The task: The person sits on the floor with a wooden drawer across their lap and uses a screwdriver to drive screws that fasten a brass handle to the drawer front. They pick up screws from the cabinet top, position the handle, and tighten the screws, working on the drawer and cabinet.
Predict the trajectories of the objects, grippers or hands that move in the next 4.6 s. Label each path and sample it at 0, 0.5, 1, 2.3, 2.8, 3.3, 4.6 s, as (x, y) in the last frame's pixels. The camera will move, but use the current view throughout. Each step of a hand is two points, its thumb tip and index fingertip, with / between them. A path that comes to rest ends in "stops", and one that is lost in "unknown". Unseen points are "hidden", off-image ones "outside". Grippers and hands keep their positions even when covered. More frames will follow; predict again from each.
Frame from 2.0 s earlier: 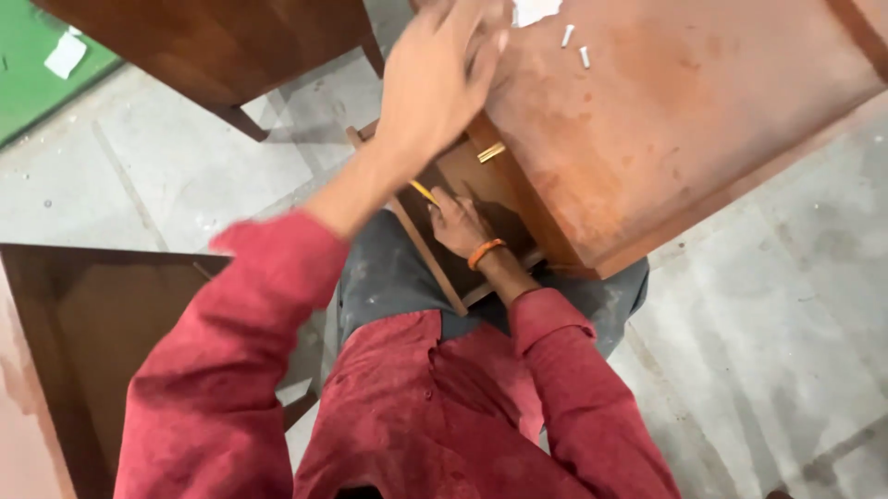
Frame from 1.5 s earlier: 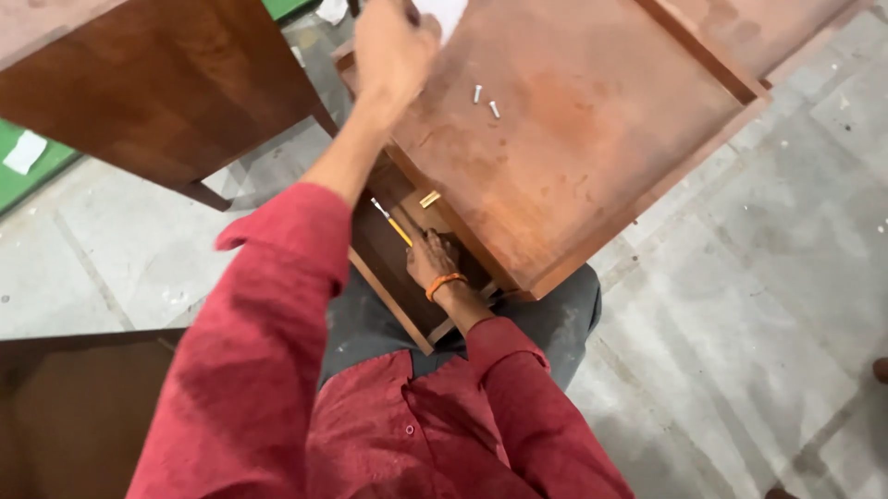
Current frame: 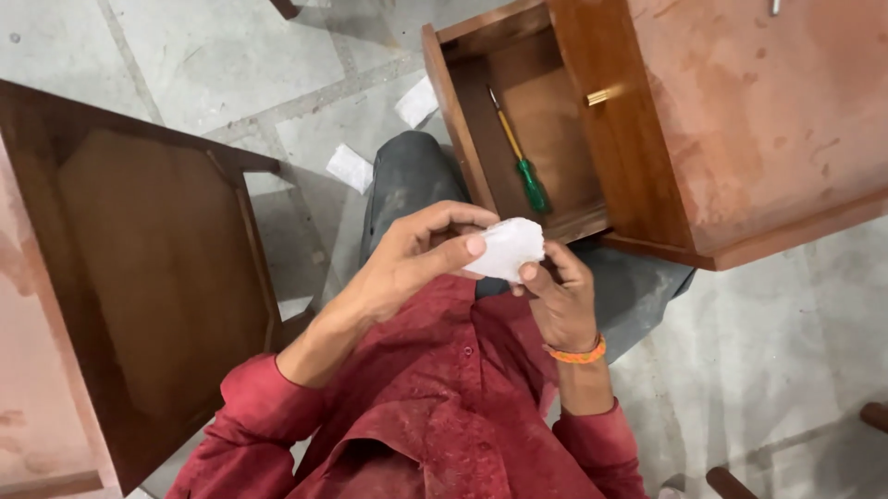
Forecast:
small white packet: (505, 248) (505, 256) (500, 261) (454, 269) (456, 271) (454, 276) (458, 299)
left hand: (470, 236)/(492, 223) (474, 242)/(490, 241) (474, 251)/(486, 258) (454, 264)/(477, 261) (443, 265)/(476, 248) (445, 262)/(473, 254) (461, 281)/(489, 289)
right hand: (526, 266)/(520, 248) (528, 268)/(524, 252) (528, 271)/(525, 259) (514, 277)/(523, 263) (493, 296)/(517, 277) (503, 269)/(489, 252) (493, 310)/(501, 297)

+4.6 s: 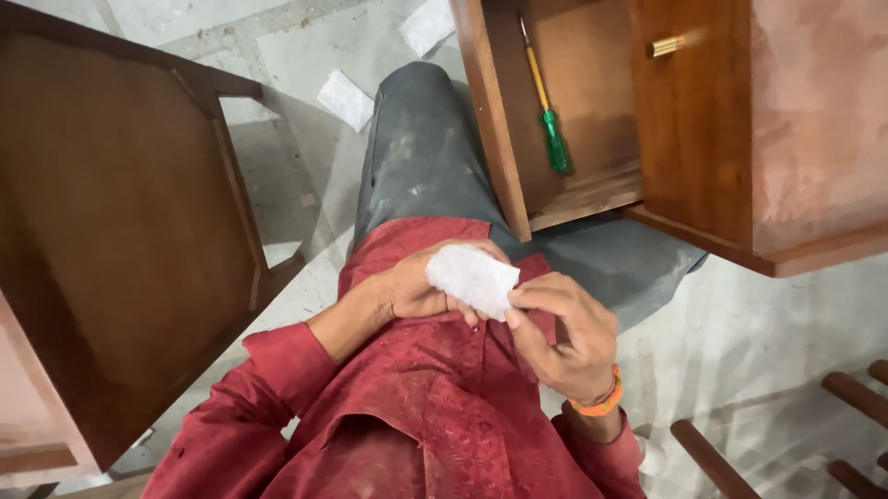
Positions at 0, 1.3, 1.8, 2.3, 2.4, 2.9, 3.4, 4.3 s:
small white packet: (473, 280) (502, 277) (559, 299) hidden hidden hidden hidden hidden
small brass knob handle: hidden hidden hidden (464, 195) (462, 202) (449, 173) (436, 136) (466, 117)
wooden drawer: (552, 94) (552, 94) (552, 94) (552, 94) (552, 94) (555, 88) (553, 65) (539, 66)
left hand: (476, 258)/(504, 268) (487, 273)/(512, 280) (463, 227)/(473, 215) (465, 210)/(481, 179) (468, 212)/(483, 180) (451, 172)/(458, 158) (427, 132)/(434, 136) (452, 112)/(462, 119)
right hand: (514, 298)/(526, 287) (543, 317)/(550, 326) (612, 309)/(619, 297) (617, 292)/(640, 264) (544, 250)/(568, 211) (492, 145)/(501, 105) (490, 141)/(495, 102) (478, 141)/(490, 97)

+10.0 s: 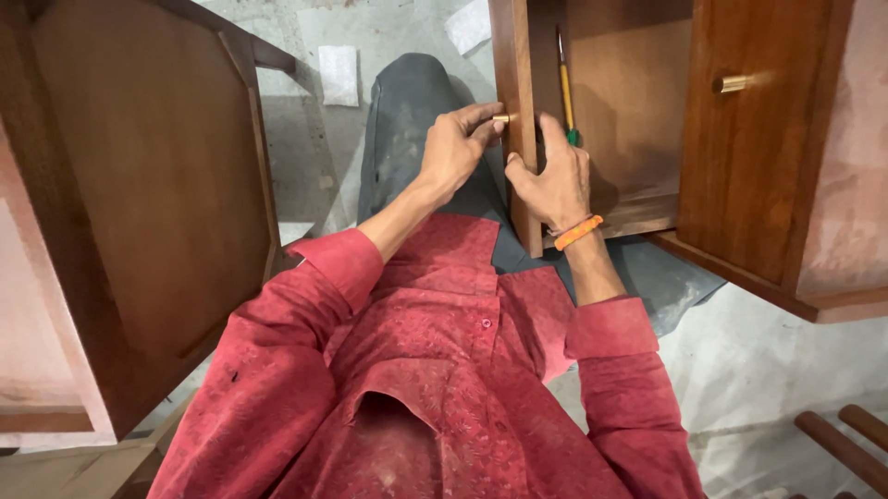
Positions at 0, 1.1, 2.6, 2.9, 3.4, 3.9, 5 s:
yellow screwdriver with green handle: (566, 91) (566, 91) (680, 38) (661, 52) (643, 69) stops
small brass knob handle: (501, 119) (504, 119) hidden hidden (501, 76) (500, 86) hidden
wooden drawer: (594, 105) (594, 108) (627, 72) (627, 101) stops
left hand: (498, 120)/(499, 106) (496, 118)/(502, 113) (557, 104)/(528, 57) (491, 73)/(494, 66) (525, 69)/(526, 78) (520, 80)/(522, 88) (513, 78)/(520, 87)
right hand: (514, 153)/(529, 110) (512, 155)/(531, 110) (657, 109)/(650, 78) (678, 83)/(685, 67) (666, 84)/(674, 77) (659, 89)/(664, 73) (660, 92)/(674, 63)

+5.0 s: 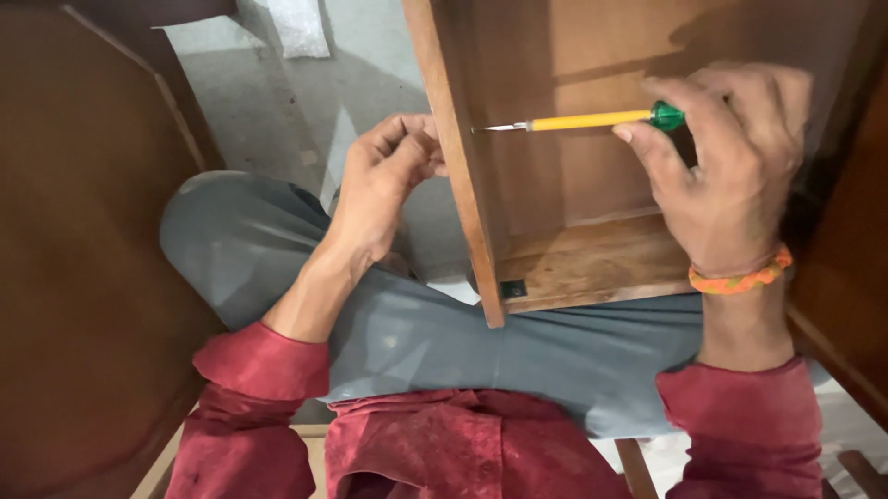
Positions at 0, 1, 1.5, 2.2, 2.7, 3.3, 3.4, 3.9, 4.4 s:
yellow screwdriver with green handle: (604, 119) (620, 108) (626, 106) (619, 112) (627, 117) (631, 111) (631, 110) (630, 112) (617, 109)
small brass knob handle: hidden (443, 141) (450, 142) (456, 143) stops
left hand: (428, 130)/(445, 130) (422, 130)/(454, 137) (426, 136)/(456, 143) (441, 146)/(455, 130) (456, 156)/(454, 133) (466, 158)/(464, 134) (465, 158)/(463, 134) (469, 155)/(466, 131) (463, 150)/(458, 128)
right hand: (643, 145)/(664, 106) (665, 135)/(668, 110) (664, 141)/(686, 107) (660, 143)/(672, 113) (656, 147)/(689, 105) (674, 134)/(685, 108) (677, 133)/(701, 105) (672, 131)/(676, 108) (677, 141)/(689, 126)

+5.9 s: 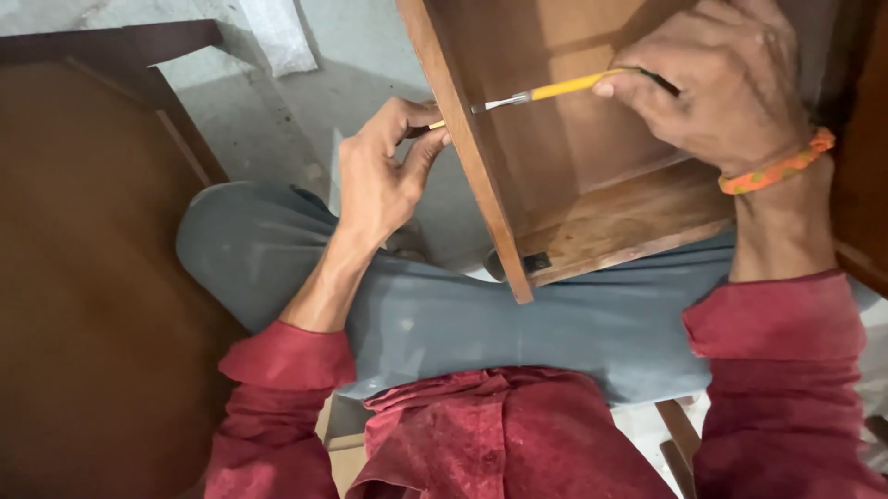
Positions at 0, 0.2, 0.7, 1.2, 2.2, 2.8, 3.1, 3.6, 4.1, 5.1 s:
yellow screwdriver with green handle: (590, 82) (590, 73) (592, 71) (596, 83) (628, 57) (631, 52) (597, 84) (625, 59) (623, 60) (637, 52)
small brass knob handle: (436, 125) (435, 123) (445, 123) (455, 119) hidden hidden hidden hidden hidden hidden
left hand: (445, 129)/(436, 116) (445, 129)/(434, 109) (449, 130)/(449, 104) (450, 128)/(449, 94) (453, 124)/(458, 110) (450, 129)/(452, 120) (458, 140)/(458, 121) (453, 130)/(451, 121) (444, 137)/(442, 110) (432, 123)/(449, 109)
right hand: (628, 91)/(643, 75) (621, 89)/(645, 69) (625, 98)/(640, 62) (620, 90)/(632, 75) (604, 85)/(628, 57) (600, 88)/(627, 62) (588, 89)/(626, 76) (600, 83)/(621, 73) (595, 90)/(621, 73) (593, 91)/(622, 70)

